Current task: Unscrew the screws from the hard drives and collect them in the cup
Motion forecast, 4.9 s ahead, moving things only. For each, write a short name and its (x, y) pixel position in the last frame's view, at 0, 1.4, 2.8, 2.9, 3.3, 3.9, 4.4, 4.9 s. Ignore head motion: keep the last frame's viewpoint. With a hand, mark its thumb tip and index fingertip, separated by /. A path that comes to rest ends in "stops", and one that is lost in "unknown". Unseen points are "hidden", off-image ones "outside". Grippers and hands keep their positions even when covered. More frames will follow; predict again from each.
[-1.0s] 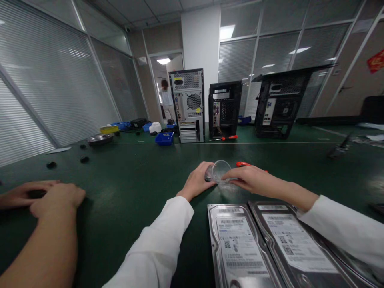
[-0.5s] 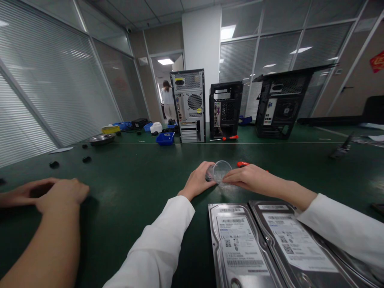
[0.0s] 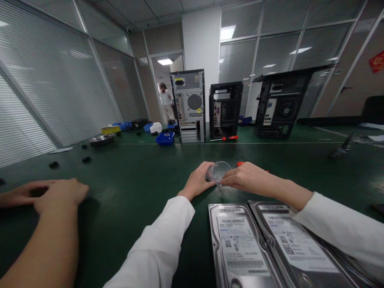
left hand: (217, 182)/(217, 166) (218, 182)/(216, 166) (218, 182)/(217, 167) (218, 182)/(217, 167) (224, 187)/(214, 158) (224, 192)/(216, 161) (224, 191)/(214, 160) (219, 194)/(209, 160)
right hand: (226, 184)/(220, 186) (228, 224)/(228, 227) (223, 236)/(218, 241) (224, 236)/(219, 241) (225, 240)/(222, 243) (232, 241)/(222, 246) (236, 237)/(226, 240) (229, 224)/(224, 228)

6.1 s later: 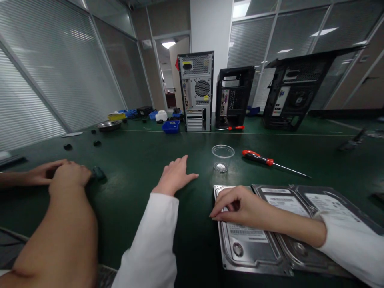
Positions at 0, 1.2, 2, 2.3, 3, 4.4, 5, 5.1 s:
left hand: (198, 177)/(191, 158) (205, 224)/(214, 220) (208, 222)/(218, 219) (207, 222)/(217, 219) (205, 222)/(212, 204) (206, 218)/(209, 211) (205, 221)/(211, 216) (205, 220)/(209, 213)
right hand: (213, 221)/(209, 220) (225, 218)/(223, 223) (225, 215)/(220, 216) (225, 215)/(221, 215) (224, 217)/(220, 219) (223, 210)/(220, 213) stops

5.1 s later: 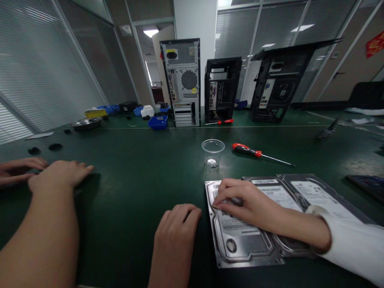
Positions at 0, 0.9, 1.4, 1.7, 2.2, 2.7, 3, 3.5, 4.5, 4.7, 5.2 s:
red and black screwdriver: (255, 153) (255, 153) (255, 153) (255, 153) (252, 151) (289, 131) (281, 143) (266, 154) (255, 153) stops
left hand: (197, 217)/(201, 209) (194, 218)/(200, 213) (210, 213)/(210, 213) (207, 215)/(211, 212) (208, 218)/(215, 212) (207, 221)/(210, 214) (208, 218)/(211, 213) (209, 216)/(211, 214) (206, 221)/(210, 218) (206, 221)/(211, 217) (206, 218)/(211, 216)
right hand: (216, 205)/(213, 208) (231, 180)/(227, 183) (249, 161)/(245, 156) (260, 158)/(256, 152) (252, 153)/(254, 152) (255, 151)/(259, 142) (251, 162)/(254, 154) (240, 171)/(244, 162) (239, 158)/(239, 152) (237, 157)/(238, 151) (234, 160)/(235, 154)

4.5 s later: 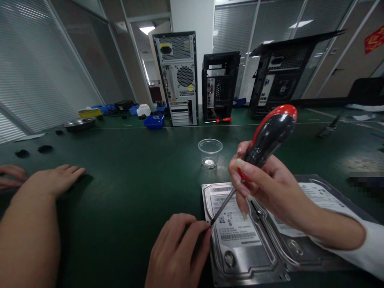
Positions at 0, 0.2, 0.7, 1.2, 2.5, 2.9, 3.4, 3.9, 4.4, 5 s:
red and black screwdriver: (257, 156) (254, 155) (255, 156) (251, 157) (258, 160) (261, 155) (262, 154) (259, 156) (264, 161) (264, 163)
left hand: (202, 232)/(206, 228) (202, 232)/(207, 227) (201, 229)/(207, 225) (196, 231)/(205, 222) (180, 230)/(196, 216) (198, 227)/(205, 225) (206, 224)/(209, 223) (205, 228)/(210, 224) (204, 235)/(210, 222) (205, 223)/(209, 223)
right hand: (237, 162)/(237, 155) (235, 161)/(236, 154) (231, 164)/(233, 157) (231, 165)/(232, 156) (230, 168)/(231, 158) (232, 164)/(234, 154) (232, 162)/(233, 152) (231, 168)/(233, 157) (231, 173)/(234, 160) (231, 171)/(231, 158)

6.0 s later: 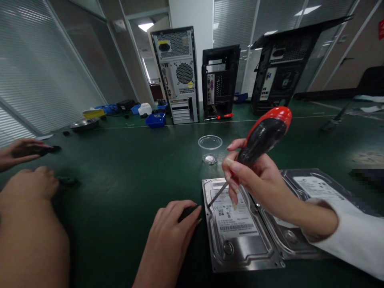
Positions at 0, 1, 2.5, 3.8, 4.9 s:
red and black screwdriver: (251, 151) (254, 148) (249, 151) (220, 146) (236, 139)
left hand: (188, 219)/(199, 209) (195, 215)/(201, 213) (207, 218)/(209, 215) (218, 212)/(208, 212) (213, 214)/(205, 208)
right hand: (226, 163)/(228, 150) (232, 154)/(233, 143) (225, 167)/(225, 150) (202, 162)/(201, 145) (215, 149)/(214, 135)

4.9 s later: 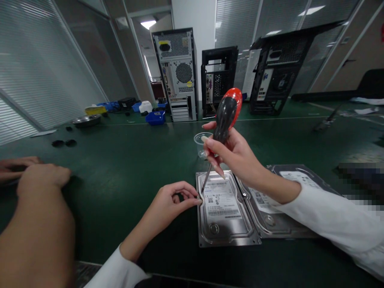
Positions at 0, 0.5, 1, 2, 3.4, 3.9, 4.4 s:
red and black screwdriver: (221, 132) (221, 133) (220, 134) (220, 135) (221, 135) (221, 135) (236, 121)
left hand: (202, 200)/(197, 197) (184, 190)/(184, 182) (189, 188)/(194, 186) (192, 187)/(193, 187) (192, 185)/(195, 184) (190, 185)/(192, 186) (193, 170)/(198, 166)
right hand: (202, 139)/(204, 128) (202, 141)/(204, 131) (200, 143)/(204, 132) (201, 143)/(204, 133) (201, 142)/(205, 132) (202, 142)/(206, 132) (216, 125)/(220, 115)

